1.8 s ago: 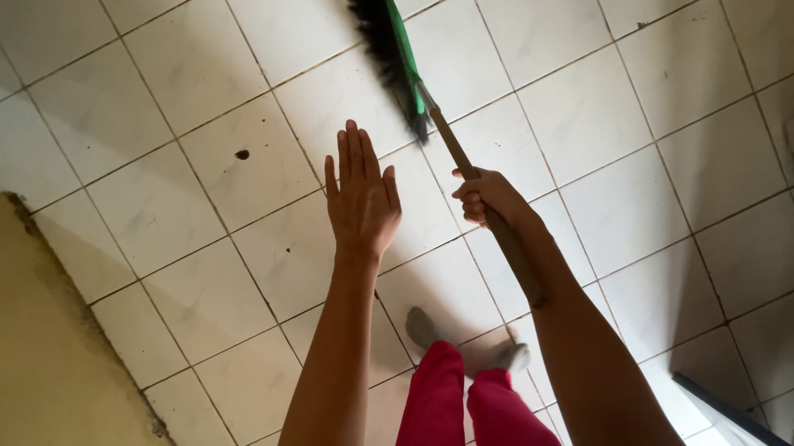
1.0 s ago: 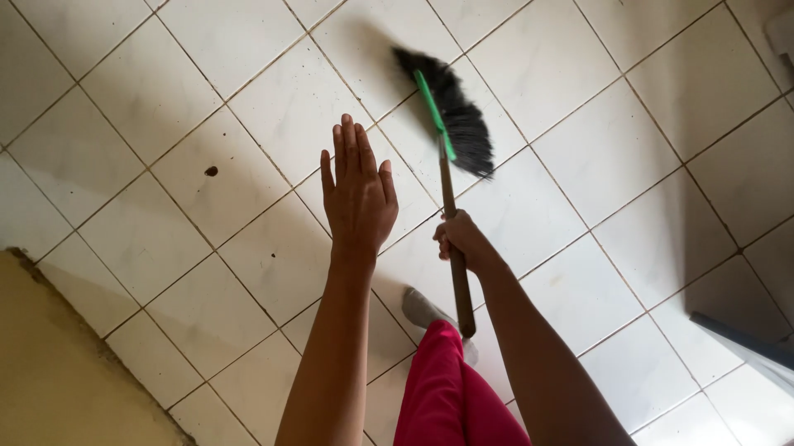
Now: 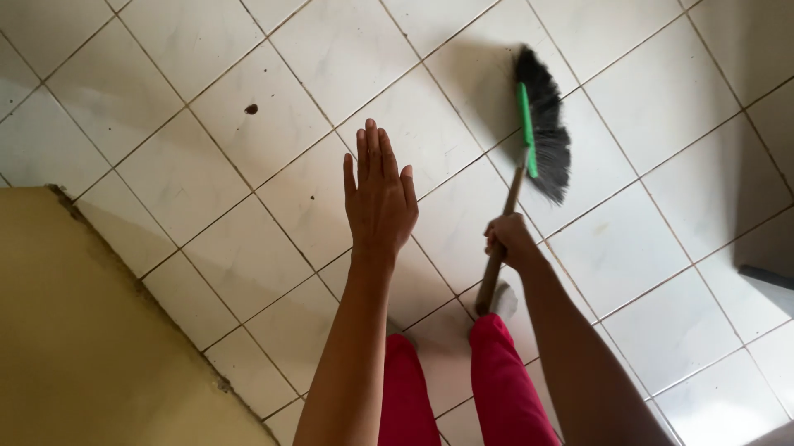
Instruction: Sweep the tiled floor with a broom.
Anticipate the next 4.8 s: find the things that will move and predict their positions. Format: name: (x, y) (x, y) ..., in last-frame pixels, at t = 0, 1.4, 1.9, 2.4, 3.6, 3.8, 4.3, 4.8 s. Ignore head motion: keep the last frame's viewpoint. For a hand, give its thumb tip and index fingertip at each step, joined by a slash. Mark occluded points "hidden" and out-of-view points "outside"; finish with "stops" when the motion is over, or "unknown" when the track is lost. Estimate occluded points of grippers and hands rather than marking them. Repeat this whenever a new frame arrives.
green broom with black bristles and wooden handle: (516, 183) (370, 174) (431, 158) (292, 172) (276, 131) (359, 67) (426, 50) outside
left hand: (406, 169)/(378, 131) (268, 197)/(238, 160) (225, 204)/(187, 170) (181, 216)/(141, 187) (184, 205)/(144, 178) (197, 181)/(156, 153) (245, 113)/(204, 90) (221, 96)/(175, 78)
right hand: (490, 224)/(490, 232) (361, 215)/(370, 211) (405, 197)/(407, 196) (296, 198)/(305, 193) (305, 186)/(309, 171) (373, 132)/(376, 114) (423, 95)/(419, 100) (318, 51)/(320, 33)

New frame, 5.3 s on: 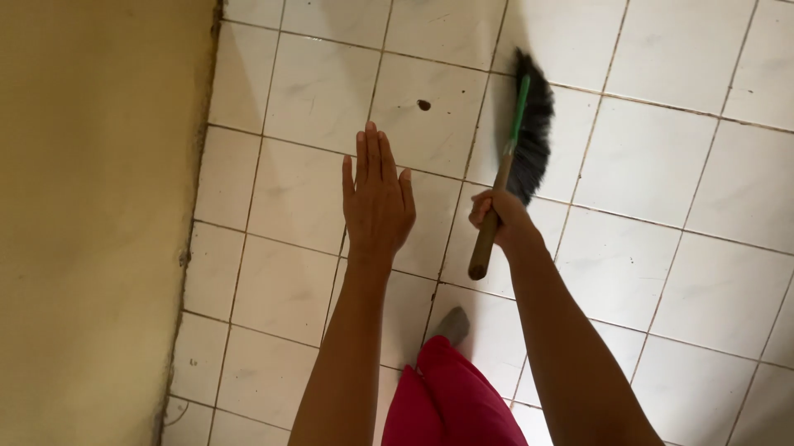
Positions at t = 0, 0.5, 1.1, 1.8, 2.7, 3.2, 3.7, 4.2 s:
green broom with black bristles and wooden handle: (505, 167) (426, 187) (348, 408) (341, 289) (416, 218) (404, 273) (455, 156) (420, 185)
left hand: (405, 173)/(377, 134) (333, 286)/(296, 260) (267, 417)/(227, 412) outside (330, 368)/(292, 370) (348, 307)/(307, 301) (366, 277)/(326, 268) (357, 272)/(317, 262)
right hand: (482, 196)/(492, 198) (435, 233)/(453, 235) (364, 429)/(365, 417) (386, 327)/(384, 312) (464, 233)/(462, 223) (463, 286)/(451, 276) (495, 185)/(491, 165) (470, 207)/(463, 194)

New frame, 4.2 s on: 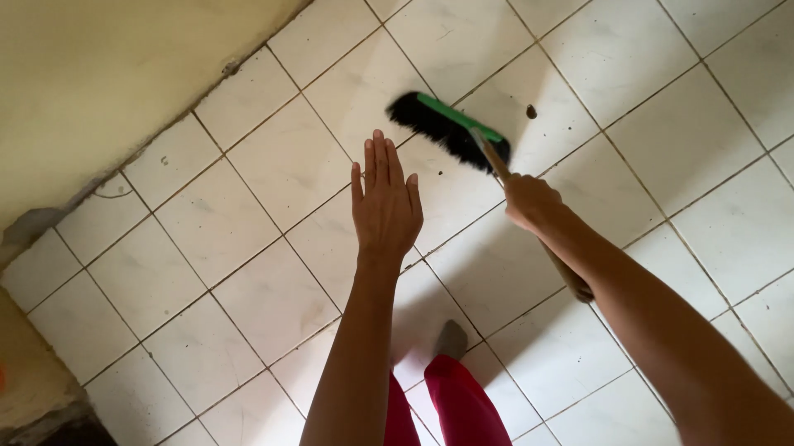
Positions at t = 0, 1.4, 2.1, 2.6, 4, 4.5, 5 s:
green broom with black bristles and wooden handle: (496, 162) (209, 162) (261, 121) (328, 59) outside outside outside
left hand: (411, 177)/(386, 142) (90, 163)/(57, 146) (122, 96)/(84, 69) (188, 27)/outside outside outside outside
right hand: (522, 211)/(522, 197) (232, 184)/(237, 181) (292, 156)/(299, 144) (354, 90)/(358, 88) outside (455, 22)/(457, 24) outside

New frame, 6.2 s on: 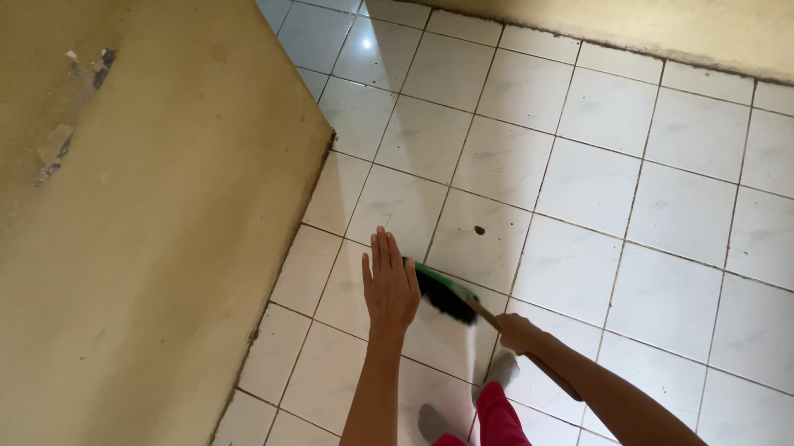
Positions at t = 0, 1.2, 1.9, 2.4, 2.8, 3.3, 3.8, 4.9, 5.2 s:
green broom with black bristles and wooden handle: (486, 316) (538, 144) (793, 243) (664, 250) (684, 182) (624, 266) (674, 212) (688, 272) (560, 280)
left hand: (409, 261)/(386, 234) (519, 176)/(502, 149) (633, 175)/(627, 144) (643, 189)/(642, 159) (639, 176)/(639, 145) (605, 173)/(607, 144) (583, 166)/(583, 136) (560, 180)/(559, 152) (545, 167)/(545, 139)
right hand: (504, 335)/(500, 326) (557, 201)/(560, 172) (753, 270)/(756, 280) (627, 277)/(629, 280) (655, 243)/(658, 237) (589, 284)/(588, 287) (628, 251)/(636, 250) (632, 296)/(636, 295) (523, 281)/(521, 282)

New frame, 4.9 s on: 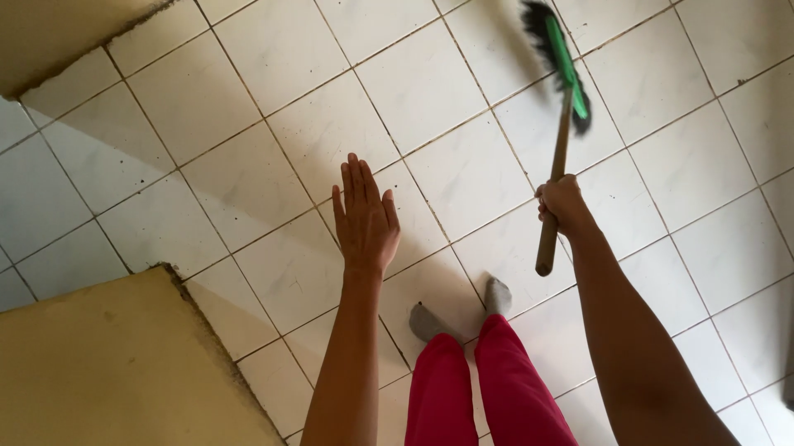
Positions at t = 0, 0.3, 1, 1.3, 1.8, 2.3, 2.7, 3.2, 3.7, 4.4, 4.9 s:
green broom with black bristles and wooden handle: (563, 130) (474, 219) (483, 118) (460, 153) (480, 57) (636, 48) (522, 14) outside outside outside outside
left hand: (386, 191)/(359, 162) (361, 198)/(332, 167) (341, 192)/(310, 163) (360, 177)/(332, 147) (399, 123)/(373, 88) (490, 30)/outside outside outside outside outside outside
right hand: (539, 193)/(541, 186) (448, 248)/(447, 252) (475, 193)/(478, 175) (448, 203)/(455, 198) (486, 134)/(484, 118) (599, 101)/(602, 102) (528, 74)/(526, 68) outside outside outside outside

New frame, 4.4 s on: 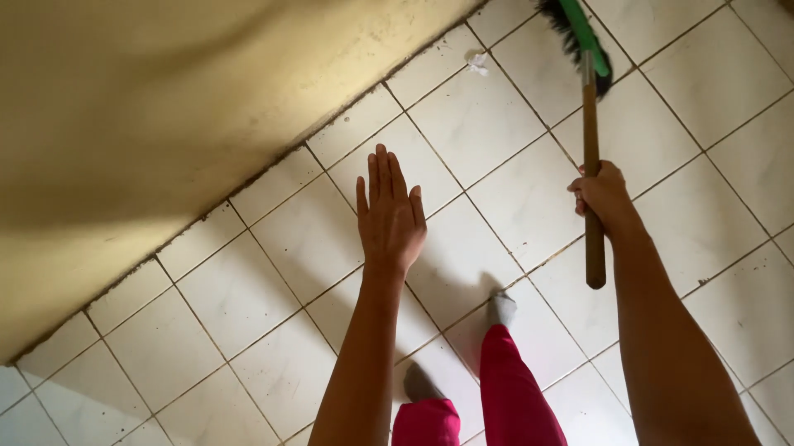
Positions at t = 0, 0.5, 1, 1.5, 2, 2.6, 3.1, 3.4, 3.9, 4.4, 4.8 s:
green broom with black bristles and wooden handle: (589, 118) (668, 29) (490, 129) (587, 94) (421, 193) (548, 171) (491, 180) (670, 135) (555, 159) outside (665, 84)
crumpled white paper scrap: (478, 63) (478, 63) (478, 63) (478, 63) (364, 138) (310, 210) stops
left hand: (414, 187)/(387, 153) (469, 111)/(444, 80) (465, 98)/(437, 70) (439, 134)/(410, 105) (393, 191)/(364, 163) (406, 209)/(378, 181) (443, 192)/(418, 158) (485, 174)/(461, 140) (563, 129)/(540, 93) (658, 59)/(640, 17) (645, 7)/outside
right hand: (572, 185)/(581, 168) (638, 90)/(648, 78) (504, 183)/(509, 171) (593, 173)/(597, 155) (442, 248)/(445, 234) (540, 230)/(551, 218) (521, 251)/(513, 232) (652, 202)/(654, 185) (568, 217)/(567, 207) (762, 129)/(766, 120) (642, 129)/(657, 124)

